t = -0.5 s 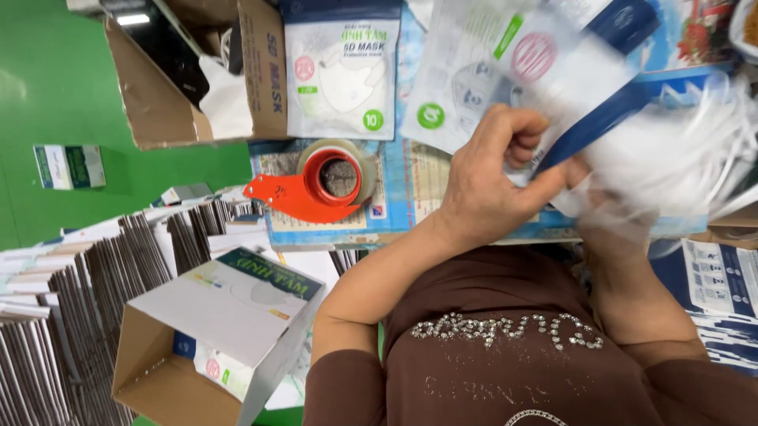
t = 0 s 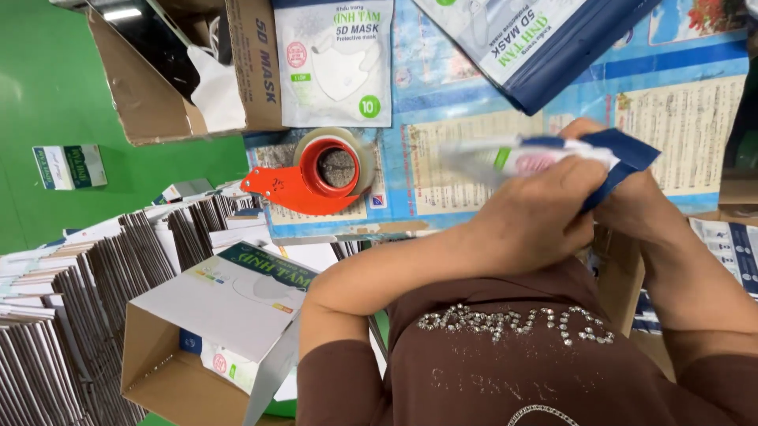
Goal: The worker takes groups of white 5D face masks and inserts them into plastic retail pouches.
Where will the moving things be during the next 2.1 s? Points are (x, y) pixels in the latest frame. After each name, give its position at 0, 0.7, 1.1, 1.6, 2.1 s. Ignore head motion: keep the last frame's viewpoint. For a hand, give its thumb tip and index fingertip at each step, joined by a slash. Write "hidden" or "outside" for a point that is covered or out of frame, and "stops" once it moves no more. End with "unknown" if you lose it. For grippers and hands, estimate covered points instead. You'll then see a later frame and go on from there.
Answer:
white and navy 5D mask pouch: (551, 162) (566, 199) (561, 212) (526, 200) (540, 150)
left hand: (590, 219)/(593, 179) (575, 187)/(570, 174) (573, 206)/(577, 192) (553, 187)/(555, 172) (495, 147)/(495, 107)
right hand: (573, 169)/(574, 165) (584, 185)/(586, 172) (562, 209)/(563, 200) (580, 209)/(587, 201) (636, 155)/(616, 167)

